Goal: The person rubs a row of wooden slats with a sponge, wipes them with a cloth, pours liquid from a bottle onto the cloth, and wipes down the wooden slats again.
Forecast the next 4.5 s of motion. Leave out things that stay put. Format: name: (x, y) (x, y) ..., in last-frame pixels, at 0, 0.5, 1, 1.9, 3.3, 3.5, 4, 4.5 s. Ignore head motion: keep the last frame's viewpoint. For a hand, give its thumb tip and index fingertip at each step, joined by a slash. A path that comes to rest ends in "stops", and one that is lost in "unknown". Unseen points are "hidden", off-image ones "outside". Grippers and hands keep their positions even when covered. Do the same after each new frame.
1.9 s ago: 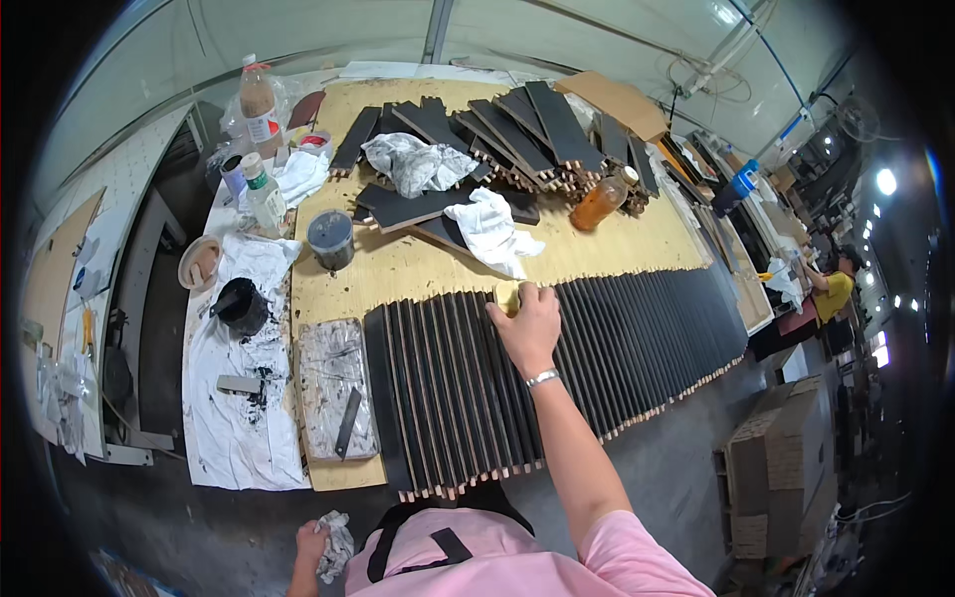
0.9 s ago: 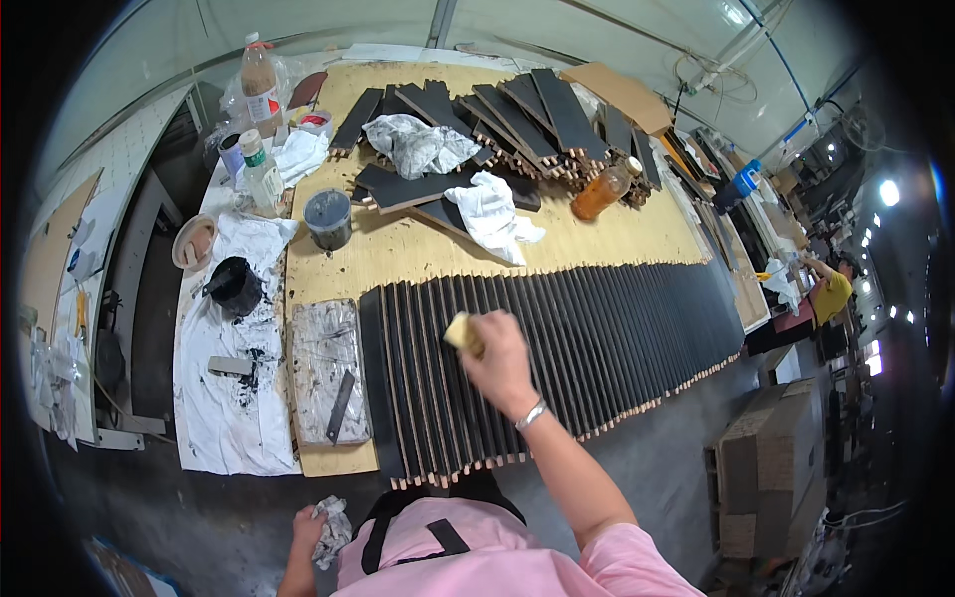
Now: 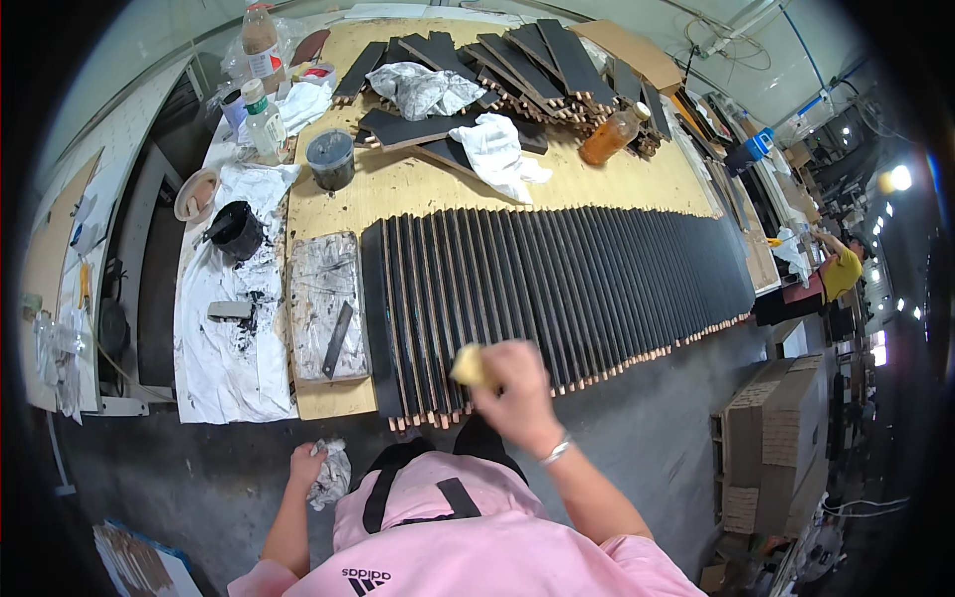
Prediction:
yellow sponge: (472, 367) (497, 368) (545, 275) (518, 212) (601, 214) (572, 280) (572, 318) (588, 261)
small crumpled stained white cloth: (330, 473) (332, 474) (333, 478) (338, 479) (446, 523) (455, 528) (452, 513) (442, 521)
left hand: (327, 452)/(322, 448) (327, 453)/(321, 450) (327, 458)/(323, 455) (329, 463)/(326, 459) (435, 504)/(426, 502) (442, 512)/(433, 512) (441, 497)/(427, 496) (430, 508)/(422, 507)
right hand: (478, 384)/(479, 361) (503, 383)/(503, 355) (543, 290)/(550, 270) (518, 225)/(526, 220) (600, 223)/(606, 210) (579, 290)/(578, 272) (582, 326)/(582, 313) (588, 275)/(592, 256)

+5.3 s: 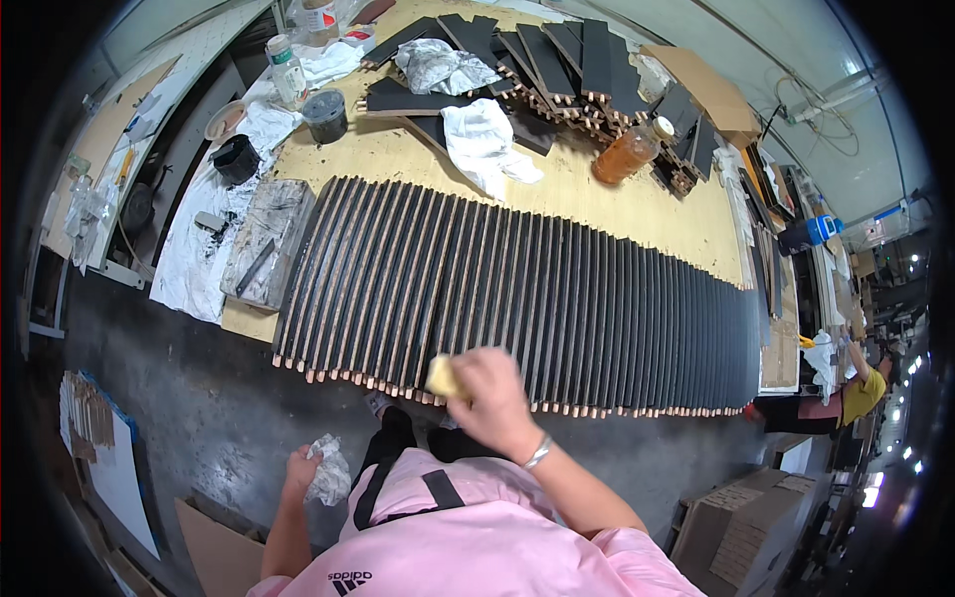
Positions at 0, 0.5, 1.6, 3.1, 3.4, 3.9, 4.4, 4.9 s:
yellow sponge: (445, 378) (491, 373) (634, 236) (581, 297) (617, 314) (584, 336) (525, 364) (586, 381)
small crumpled stained white cloth: (328, 469) (331, 470) (335, 464) hidden hidden hidden hidden (336, 441)
left hand: (323, 452)/(323, 450) (324, 453)/(321, 448) (329, 444)/(322, 435) (435, 377)/(433, 371) (440, 384)/(438, 379) (423, 394)/(422, 389) (375, 405)/(375, 401) (332, 428)/(331, 423)
right hand: (456, 394)/(452, 365) (496, 390)/(498, 365) (626, 245)/(638, 240) (583, 311)/(586, 298) (615, 325)/(624, 316) (584, 349)/(592, 334) (529, 378)/(544, 366) (581, 394)/(595, 377)

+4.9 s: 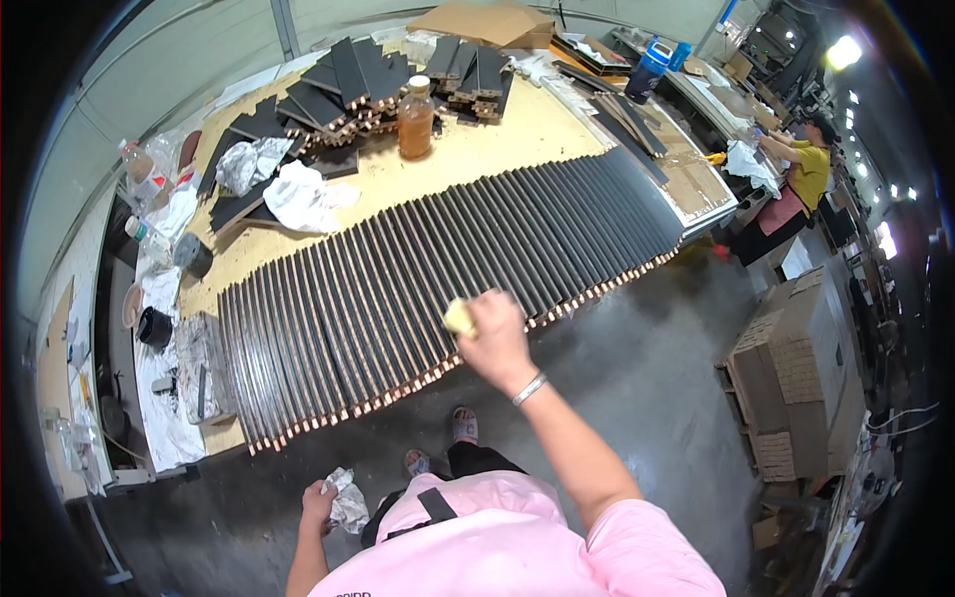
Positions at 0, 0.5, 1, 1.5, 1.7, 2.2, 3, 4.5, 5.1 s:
yellow sponge: (460, 318) (498, 274) (487, 229) (447, 235) (442, 191) (463, 165) (501, 164) (511, 164) (546, 230)
small crumpled stained white cloth: (346, 500) (350, 503) (428, 517) (474, 524) (489, 530) (483, 526) (479, 518) (475, 506) (473, 502)
left hand: (336, 491)/(334, 488) (338, 493)/(337, 490) (410, 508)/(408, 509) (461, 524)/(456, 524) (469, 523)/(463, 523) (466, 520)/(460, 520) (460, 506)/(453, 505) (460, 500)/(452, 501) (461, 498)/(451, 498)
right hand: (465, 332)/(464, 310) (503, 287)/(500, 268) (493, 242)/(487, 223) (456, 243)/(448, 230) (448, 200)/(446, 188) (465, 171)/(468, 159) (498, 172)/(502, 159) (509, 176)/(514, 163) (549, 245)/(545, 222)

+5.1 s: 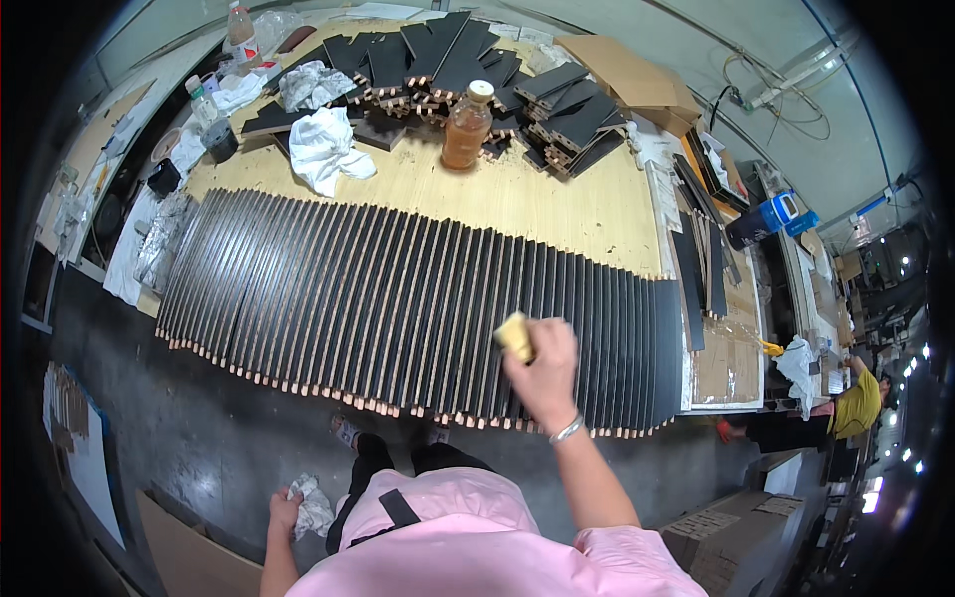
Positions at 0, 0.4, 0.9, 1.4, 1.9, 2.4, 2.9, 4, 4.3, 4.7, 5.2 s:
yellow sponge: (515, 336) (531, 369) (506, 392) (512, 324) (573, 250) (637, 270) (624, 282) (553, 349) (596, 378) (618, 365) (577, 425)
small crumpled stained white cloth: (312, 504) (310, 510) (314, 502) (310, 506) (314, 503) (316, 495) (310, 484) (316, 484) (316, 482) (317, 472) (319, 470)
left hand: (304, 494)/(299, 487) (302, 497)/(299, 491) (303, 488)/(303, 484) (300, 491)/(299, 487) (303, 490)/(302, 485) (307, 477)/(307, 472) (303, 468)/(305, 465) (308, 469)/(309, 465) (308, 469)/(308, 464) (310, 458)/(312, 457) (313, 456)/(315, 455)
right hand: (508, 354)/(518, 328) (523, 388)/(533, 362) (506, 406)/(512, 381) (510, 339)/(517, 319) (565, 257)/(578, 250) (630, 272)/(642, 269) (615, 291)/(628, 284) (547, 364)/(561, 342) (590, 390)/(604, 371) (613, 378)/(627, 359) (576, 441)/(584, 417)

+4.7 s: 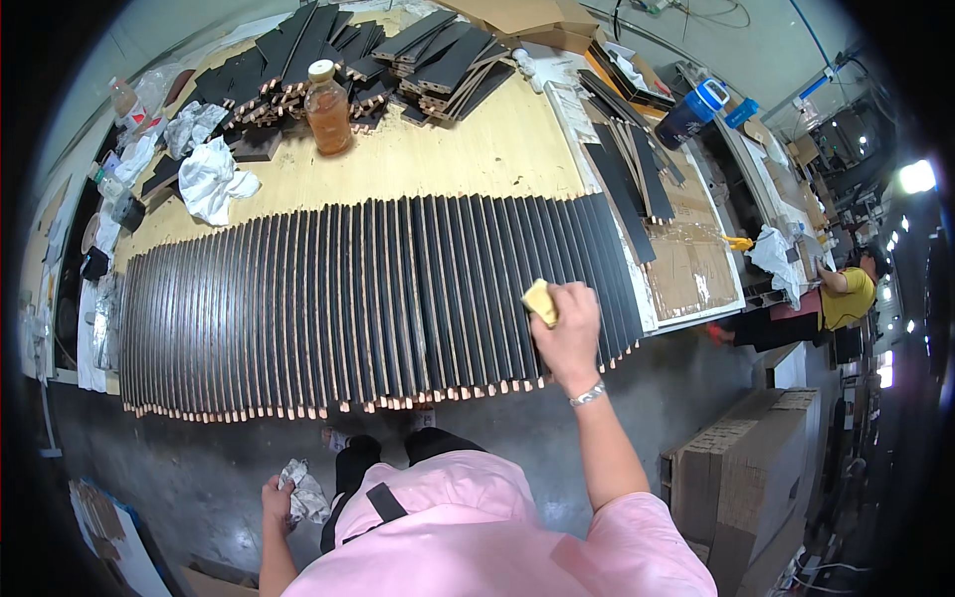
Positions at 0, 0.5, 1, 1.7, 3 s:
yellow sponge: (540, 301) (508, 379) (431, 396) (407, 395) (289, 400)
left hand: (293, 480)/(295, 478) (296, 477)/(297, 475) (291, 478)/(291, 476) (279, 490)/(278, 487) (290, 492)/(287, 489)
right hand: (539, 317)/(547, 292) (514, 397)/(510, 368) (444, 412)/(434, 384) (417, 414)/(412, 384) (302, 420)/(286, 391)

